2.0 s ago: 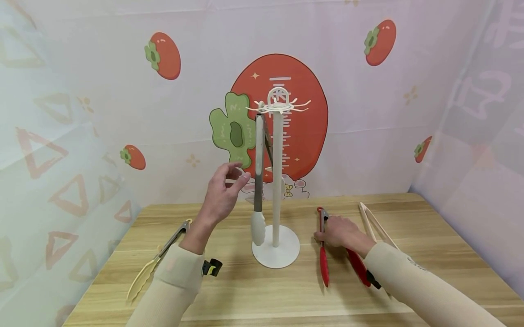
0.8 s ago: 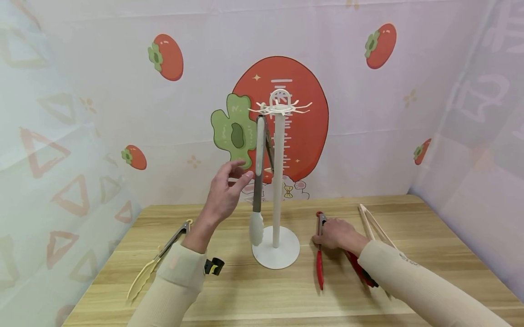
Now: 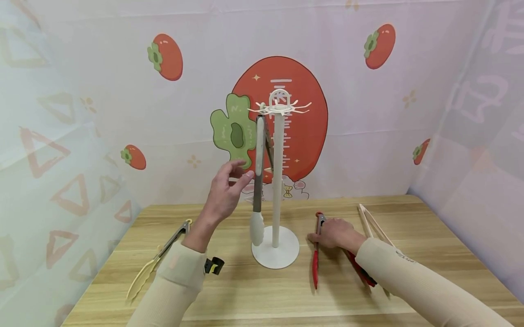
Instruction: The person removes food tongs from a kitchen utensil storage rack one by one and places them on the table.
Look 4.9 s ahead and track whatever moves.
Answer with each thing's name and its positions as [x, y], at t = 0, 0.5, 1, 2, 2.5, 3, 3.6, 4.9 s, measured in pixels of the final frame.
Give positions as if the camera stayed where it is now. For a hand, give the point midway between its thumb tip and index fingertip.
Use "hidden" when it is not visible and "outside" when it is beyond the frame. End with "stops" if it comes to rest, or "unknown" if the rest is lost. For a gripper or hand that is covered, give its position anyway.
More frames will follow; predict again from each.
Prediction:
left hand: [245, 168] [247, 166] [250, 161] [259, 150] [262, 147] [261, 146] [260, 148] [240, 144]
right hand: [316, 242] [315, 235] [317, 229] [319, 238] [318, 242] [317, 244] [316, 247] [316, 249]

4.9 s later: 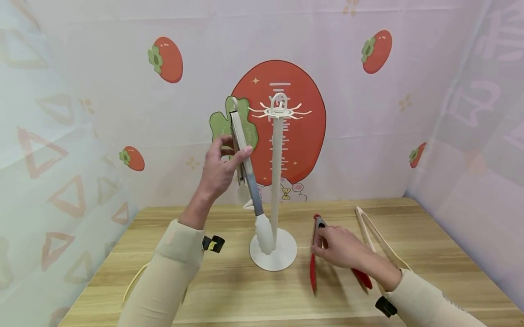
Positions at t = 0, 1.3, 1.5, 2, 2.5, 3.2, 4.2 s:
steel tongs with white tips: [250, 175] [234, 207] [233, 209] [233, 218] [232, 226] [234, 242] [237, 245]
left hand: [240, 145] [221, 180] [220, 183] [219, 192] [220, 201] [222, 218] [223, 221]

